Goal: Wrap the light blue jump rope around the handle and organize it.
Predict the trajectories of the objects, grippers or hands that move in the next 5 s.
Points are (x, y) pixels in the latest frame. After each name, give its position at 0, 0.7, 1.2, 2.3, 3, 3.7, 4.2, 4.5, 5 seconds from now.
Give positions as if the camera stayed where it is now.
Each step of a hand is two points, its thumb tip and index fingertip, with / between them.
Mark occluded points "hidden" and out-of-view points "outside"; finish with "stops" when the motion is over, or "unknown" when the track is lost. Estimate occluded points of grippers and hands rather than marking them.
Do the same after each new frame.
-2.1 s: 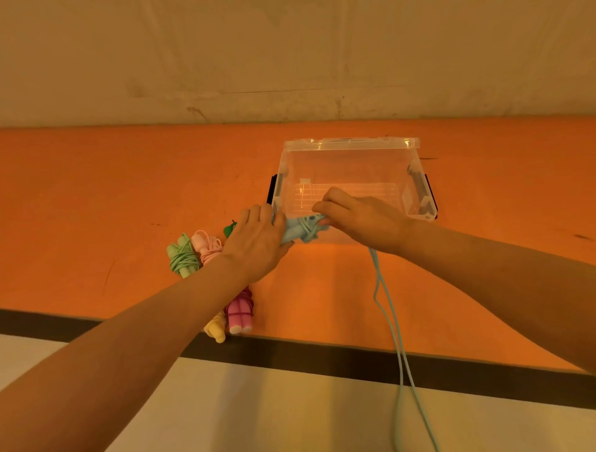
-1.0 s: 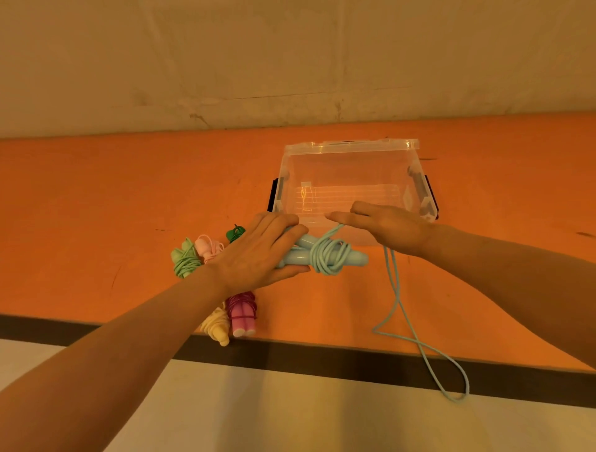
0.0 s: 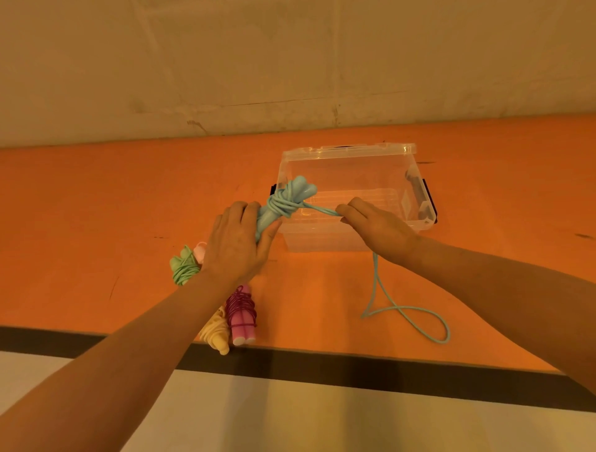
light blue jump rope: (282, 203) (291, 195) (271, 195) (357, 258) (351, 263) (326, 190) (285, 153) (274, 160) (290, 212)
left hand: (277, 220)/(259, 211) (286, 211)/(262, 212) (266, 215)/(240, 219) (342, 265)/(329, 241) (341, 266)/(335, 231) (322, 206)/(305, 188) (285, 171)/(268, 162) (275, 171)/(255, 172) (287, 222)/(270, 209)
right hand: (350, 227)/(336, 209) (339, 212)/(357, 214) (345, 225)/(365, 227) (334, 218)/(345, 214) (358, 218)/(369, 219) (361, 211)/(373, 216) (368, 218)/(375, 209) (344, 241)/(346, 231) (342, 239)/(343, 231)

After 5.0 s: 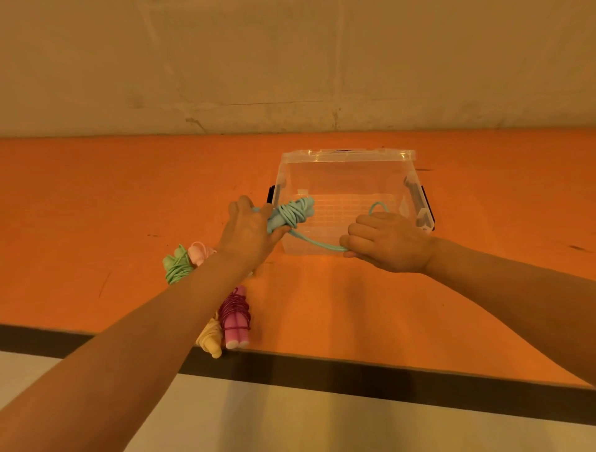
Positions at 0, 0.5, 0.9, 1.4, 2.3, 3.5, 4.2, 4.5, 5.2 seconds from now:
light blue jump rope: (290, 214) (331, 255) (350, 264) (344, 264) (355, 283) (288, 180) (333, 257) (343, 270) (334, 249)
left hand: (286, 225)/(268, 211) (322, 265)/(306, 243) (329, 277)/(327, 246) (309, 280)/(332, 241) (334, 292)/(342, 256) (286, 201)/(262, 183) (309, 277)/(315, 239) (322, 286)/(333, 248) (318, 263)/(317, 224)
right hand: (342, 244)/(342, 236) (337, 209)/(339, 204) (354, 204)/(358, 202) (367, 227)/(371, 225) (369, 240)/(372, 241) (323, 254)/(336, 246) (326, 228)/(334, 222) (345, 233)/(353, 231) (353, 214)/(352, 216)

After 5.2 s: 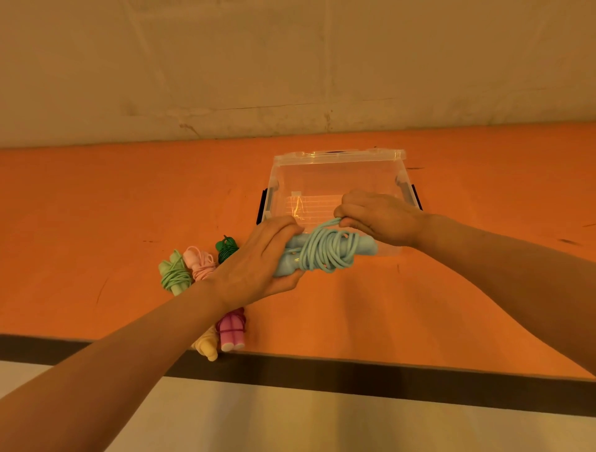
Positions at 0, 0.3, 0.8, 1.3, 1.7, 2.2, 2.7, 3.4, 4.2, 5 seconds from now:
light blue jump rope: (322, 250) (316, 231) (301, 189) (300, 195) (306, 206) (307, 193) (311, 183) (314, 210) (308, 204) (313, 207)
left hand: (306, 263)/(304, 226) (304, 250)/(299, 217) (294, 213)/(287, 193) (293, 211)/(290, 216) (301, 221)/(308, 231) (315, 210)/(310, 214) (308, 209)/(294, 195) (308, 228)/(296, 198) (285, 201)/(295, 200) (299, 204)/(301, 204)
right hand: (340, 215)/(340, 216) (345, 211)/(341, 216) (336, 208)/(336, 211) (305, 226)/(316, 225) (305, 222)/(317, 220) (296, 203)/(304, 201) (300, 203)/(301, 195) (307, 205)/(303, 183) (310, 209)/(309, 183) (308, 220)/(313, 189)

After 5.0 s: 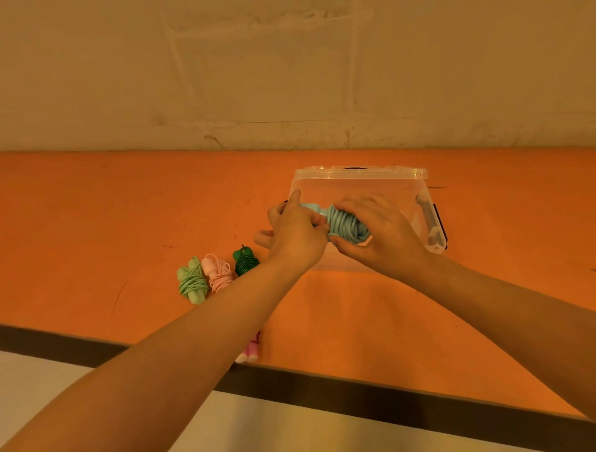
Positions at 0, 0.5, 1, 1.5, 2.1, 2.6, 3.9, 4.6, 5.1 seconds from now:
light blue jump rope: (337, 223) (337, 221) (338, 236) (339, 238) (341, 240) (339, 242) (346, 231) (339, 234) (338, 238)
left hand: (323, 220)/(325, 220) (325, 218)/(327, 224) (327, 236)/(324, 250) (330, 244)/(331, 246) (333, 246)/(338, 243) (329, 240)/(328, 236) (336, 217)/(331, 209) (332, 233)/(327, 220) (327, 229)/(326, 223)
right hand: (332, 235)/(338, 205) (331, 232)/(337, 202) (331, 245)/(328, 224) (336, 241)/(325, 218) (336, 251)/(327, 227) (328, 248)/(325, 229) (339, 230)/(339, 219) (335, 235)/(332, 226) (336, 227)/(330, 228)

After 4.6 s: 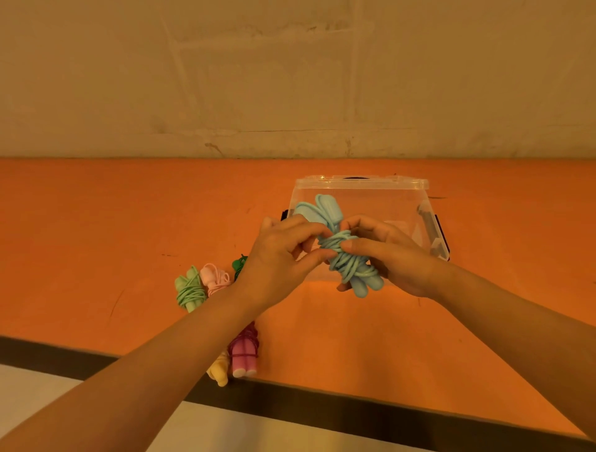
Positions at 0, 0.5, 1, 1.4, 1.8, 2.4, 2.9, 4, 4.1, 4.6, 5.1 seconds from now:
left hand: (335, 247)/(330, 233) (330, 243)/(328, 236) (328, 250)/(328, 243) (333, 252)/(328, 253) (336, 256)/(321, 240) (339, 259)/(334, 242) (340, 268)/(328, 255) (336, 259)/(341, 258) (335, 261)/(342, 259) (338, 265)/(339, 260) (335, 265)/(337, 265)
right hand: (337, 248)/(335, 239) (339, 241)/(332, 241) (340, 240)/(334, 244) (340, 241)/(335, 242) (333, 243)/(328, 240) (334, 238)/(330, 237) (332, 257)/(330, 246) (338, 271)/(340, 251) (338, 271)/(339, 252) (334, 270)/(333, 239) (337, 267)/(330, 244)

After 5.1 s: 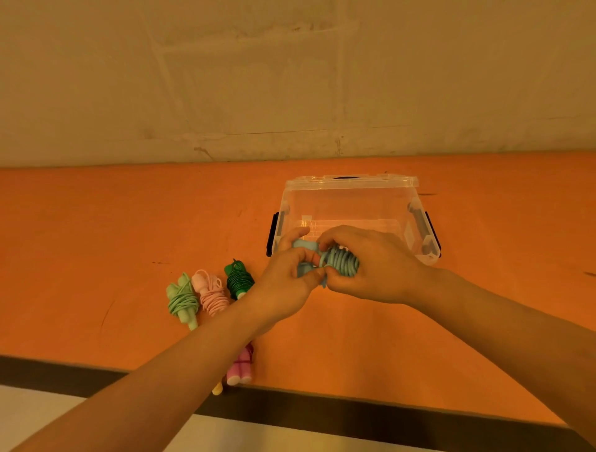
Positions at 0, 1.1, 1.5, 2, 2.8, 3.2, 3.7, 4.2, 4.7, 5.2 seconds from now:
light blue jump rope: (332, 259) (327, 246) (327, 243) (326, 249) (324, 257) (321, 257) (322, 254) (328, 251) (334, 235) (332, 235)
left hand: (325, 267)/(326, 268) (315, 257)/(313, 257) (321, 261)/(319, 242) (324, 262)/(325, 242) (330, 278)/(310, 256) (328, 272)/(310, 260) (325, 260)/(311, 269) (326, 255)/(315, 267) (316, 235)/(308, 257) (313, 230)/(304, 248)
right hand: (326, 269)/(318, 246) (319, 260)/(315, 226) (321, 249)/(318, 223) (324, 248)/(315, 230) (316, 257)/(308, 242) (316, 269)/(308, 235) (321, 276)/(314, 235) (326, 273)/(315, 247) (333, 256)/(324, 217) (331, 253)/(324, 219)

